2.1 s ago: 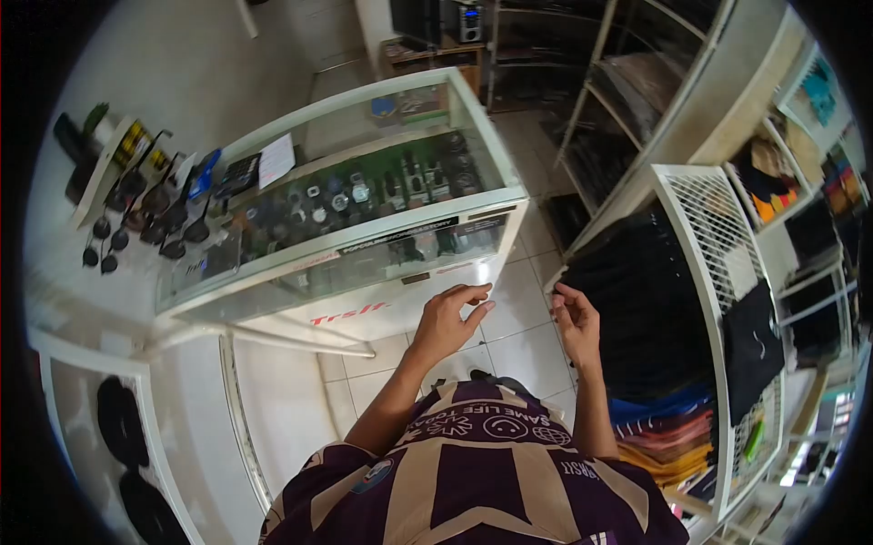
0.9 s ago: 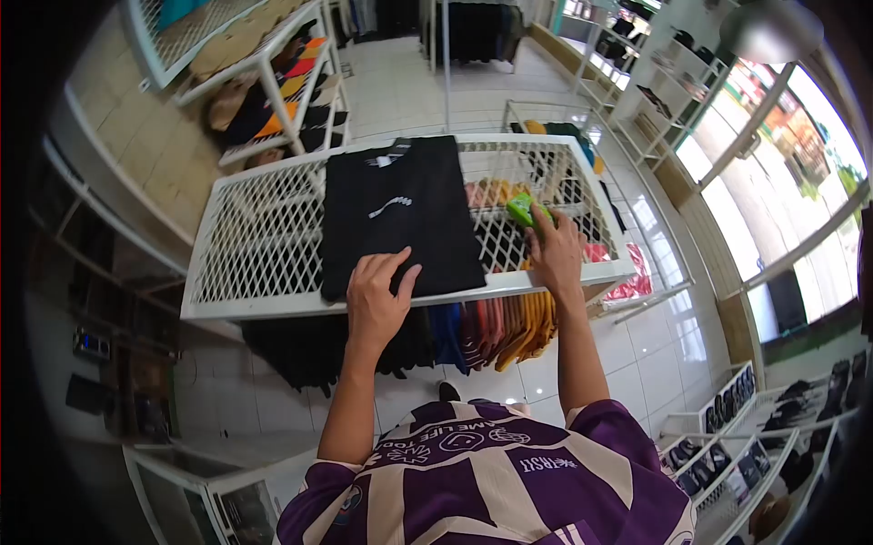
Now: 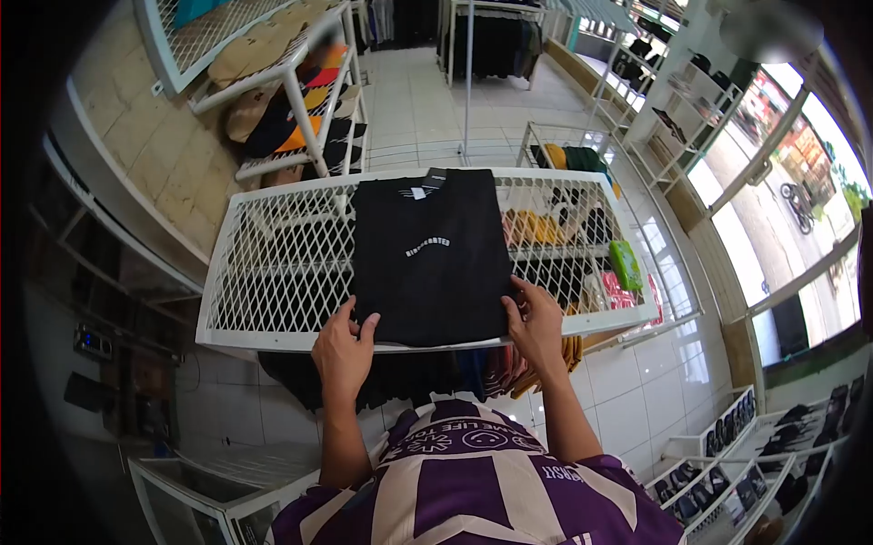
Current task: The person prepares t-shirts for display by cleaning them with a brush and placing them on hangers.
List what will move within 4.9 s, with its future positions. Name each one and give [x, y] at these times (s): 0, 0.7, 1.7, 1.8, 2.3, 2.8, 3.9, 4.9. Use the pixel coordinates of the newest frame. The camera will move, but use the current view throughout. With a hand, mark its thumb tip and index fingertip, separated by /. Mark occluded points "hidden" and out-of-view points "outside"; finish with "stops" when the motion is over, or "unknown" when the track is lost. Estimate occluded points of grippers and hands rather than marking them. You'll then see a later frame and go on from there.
black t-shirt with small white lettering: [431, 259] [431, 270] [428, 221] [430, 232] [430, 213] [433, 203] [431, 265] [437, 277]
left hand: [369, 316]/[347, 302] [379, 252]/[354, 238] [374, 199]/[373, 204] [372, 242]/[356, 235] [370, 208]/[352, 186] [357, 195]/[335, 149] [367, 324]/[350, 291] [391, 348]/[381, 326]
right hand: [503, 301]/[512, 282] [485, 238]/[511, 216] [488, 194]/[492, 204] [492, 228]/[506, 221] [489, 188]/[512, 181] [510, 179]/[525, 151] [516, 307]/[535, 286] [509, 324]/[523, 301]

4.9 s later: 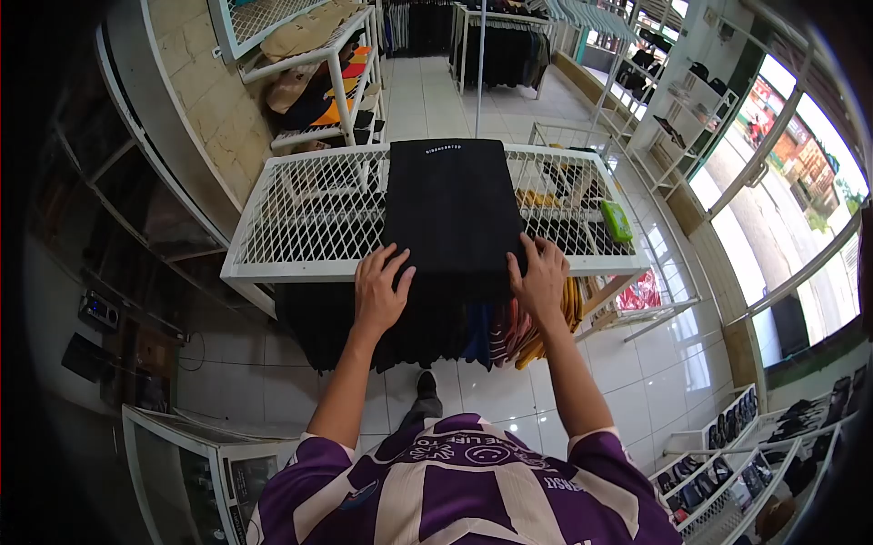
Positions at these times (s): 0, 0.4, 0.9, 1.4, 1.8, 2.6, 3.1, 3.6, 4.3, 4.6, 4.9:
left hand: [410, 270]/[404, 251] [411, 278]/[402, 258] [401, 263]/[393, 246] [395, 268]/[388, 254] [394, 274]/[389, 260] [391, 277]/[389, 266] [450, 224]/[445, 212] [500, 164]/[497, 156] stops
right hand: [514, 255]/[526, 236] [515, 266]/[518, 250] [516, 266]/[518, 249] [518, 263]/[534, 244] [518, 264]/[533, 251] [524, 269]/[530, 273] [509, 274]/[543, 259] [515, 280]/[537, 266] [517, 273]/[535, 266] [517, 271]/[537, 264] [511, 269]/[535, 275]

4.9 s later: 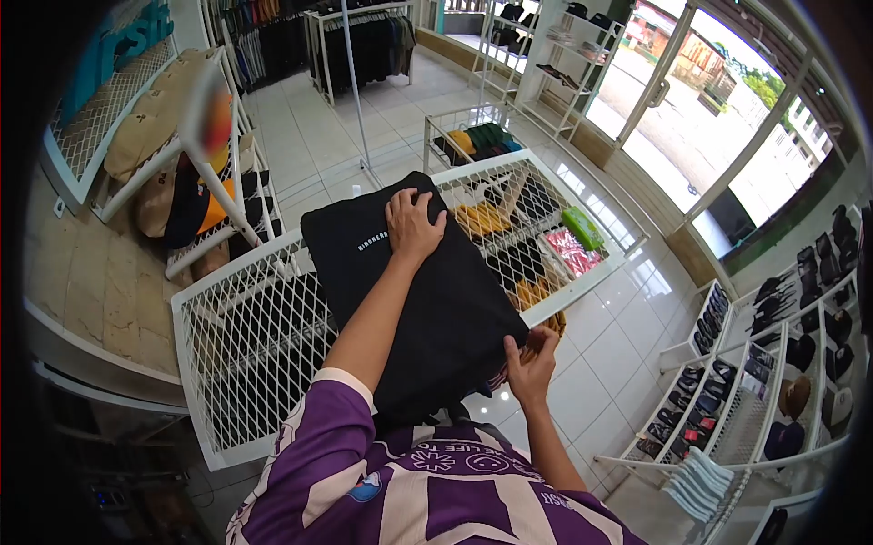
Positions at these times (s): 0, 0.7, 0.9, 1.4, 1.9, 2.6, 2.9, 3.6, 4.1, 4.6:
black t-shirt with small white lettering: [423, 297] [425, 297] [429, 296] [429, 297] [394, 295] [411, 280] [426, 281] [431, 282] [436, 290] [442, 301]
left hand: [441, 212]/[428, 196] [439, 214]/[427, 201] [442, 212]/[428, 202] [423, 190]/[412, 184] [336, 196]/[345, 198] [367, 214]/[346, 205] [366, 217]/[347, 206] [381, 415]/[377, 424] [388, 415]/[384, 421] [367, 427]/[376, 442]
right hand: [508, 337]/[532, 331] [514, 338]/[520, 324] [510, 345]/[517, 323] [506, 348]/[510, 328] [415, 221]/[414, 220] [452, 162]/[458, 164] [497, 157]/[507, 162] [513, 278]/[525, 284] [510, 253]/[500, 255] [527, 249]/[539, 240]

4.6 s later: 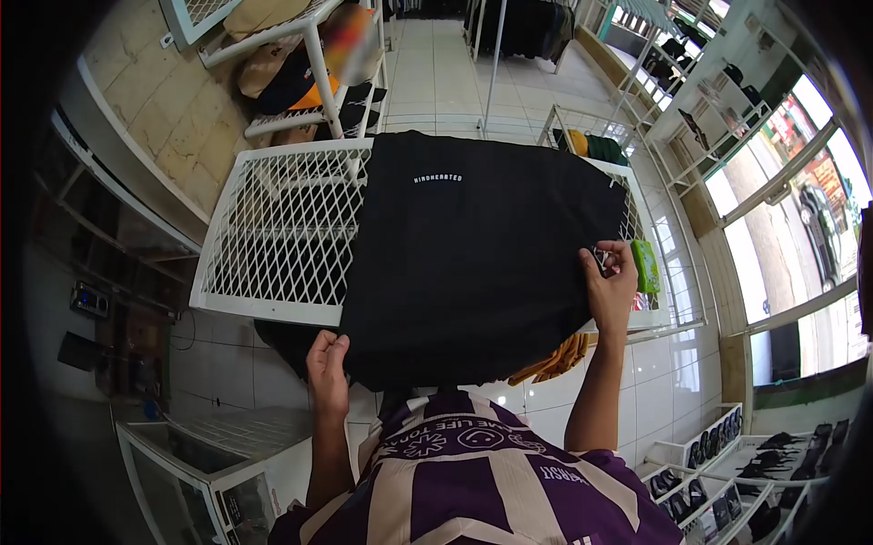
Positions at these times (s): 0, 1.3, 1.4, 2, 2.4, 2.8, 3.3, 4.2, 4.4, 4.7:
black t-shirt with small white lettering: [471, 256] [478, 225] [499, 240] [487, 238] [488, 235] [446, 218] [427, 236] [433, 251] [419, 248] [410, 246]
left hand: [338, 335]/[338, 354] [450, 360]/[459, 324] [461, 343]/[478, 314] [463, 141]/[462, 133] [460, 130]/[452, 131] [340, 71]/[333, 72] [285, 193]/[274, 201] [274, 200]/[271, 205] [247, 178]/[246, 182] [290, 266]/[277, 282]
right hand: [580, 253]/[596, 251] [492, 131]/[498, 137] [507, 154]/[513, 160] [501, 161]/[509, 164] [501, 160]/[508, 163] [508, 151]/[518, 152] [505, 154]/[515, 153] [576, 279]/[582, 280] [568, 273]/[574, 275] [559, 273]/[574, 277]

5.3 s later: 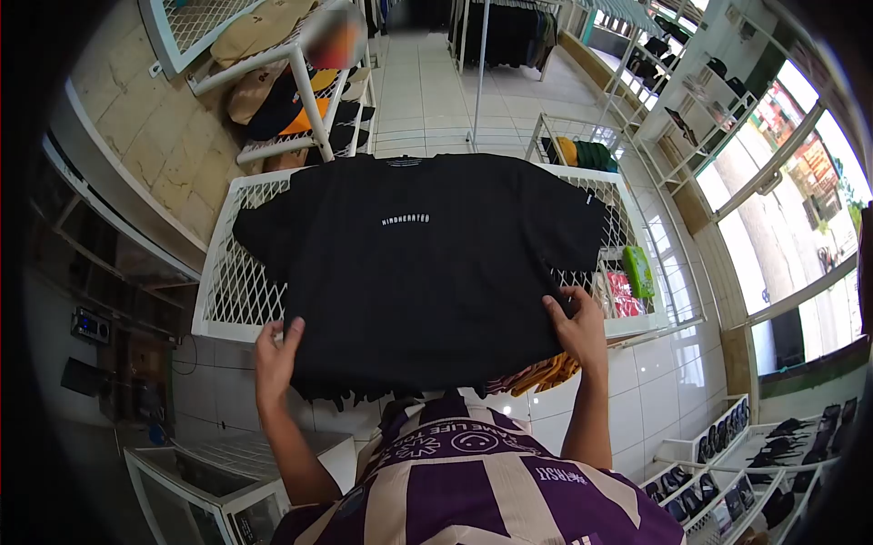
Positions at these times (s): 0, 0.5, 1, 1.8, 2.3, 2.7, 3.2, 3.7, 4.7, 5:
black t-shirt with small white lettering: [420, 270] [416, 272] [420, 265] [439, 257] [433, 260] [440, 282] [448, 242] [447, 275] [431, 282] [431, 282]
left hand: [292, 319]/[283, 321] [291, 294]/[305, 276] [274, 247]/[300, 241] [317, 206]/[336, 207] [291, 303]/[301, 290] [296, 366]/[299, 354] [206, 199]/[233, 193] [311, 309]/[309, 319] [319, 407]/[318, 399] [361, 483]/[364, 478]
right hand: [548, 298]/[559, 290] [539, 251]/[544, 256] [561, 225]/[569, 226] [535, 207]/[559, 196] [570, 299]/[585, 273] [577, 358]/[593, 317] [696, 225]/[706, 195] [591, 309]/[602, 297] [520, 386]/[537, 363] [401, 465]/[385, 460]

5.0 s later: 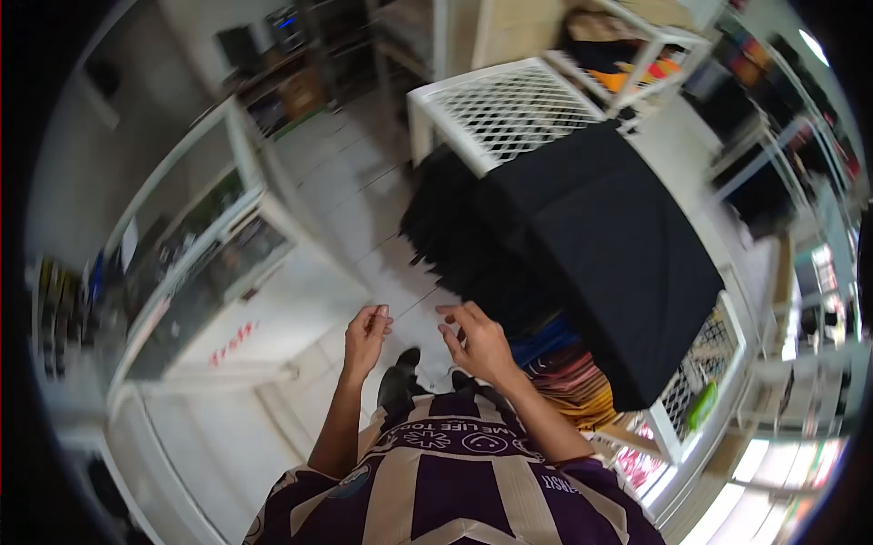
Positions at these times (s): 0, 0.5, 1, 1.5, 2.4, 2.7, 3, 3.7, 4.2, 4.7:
white hanger with red logo: hidden hidden outside outside [331, 365] [497, 292] [561, 318] [511, 320] [609, 343] [623, 392]
left hand: [384, 309]/[386, 311] [306, 489]/[308, 483] outside outside [327, 387]/[312, 385] [452, 309]/[443, 294] [494, 262]/[506, 243] [531, 215]/[542, 208] [515, 224]/[526, 218] [524, 229]/[532, 220]
right hand: [447, 327]/[444, 309] [324, 446]/[310, 440] outside outside [392, 361]/[375, 341] [514, 316]/[527, 283] [567, 350]/[589, 327] [520, 351]/[536, 333] [607, 350]/[627, 355] [620, 323]/[635, 315]

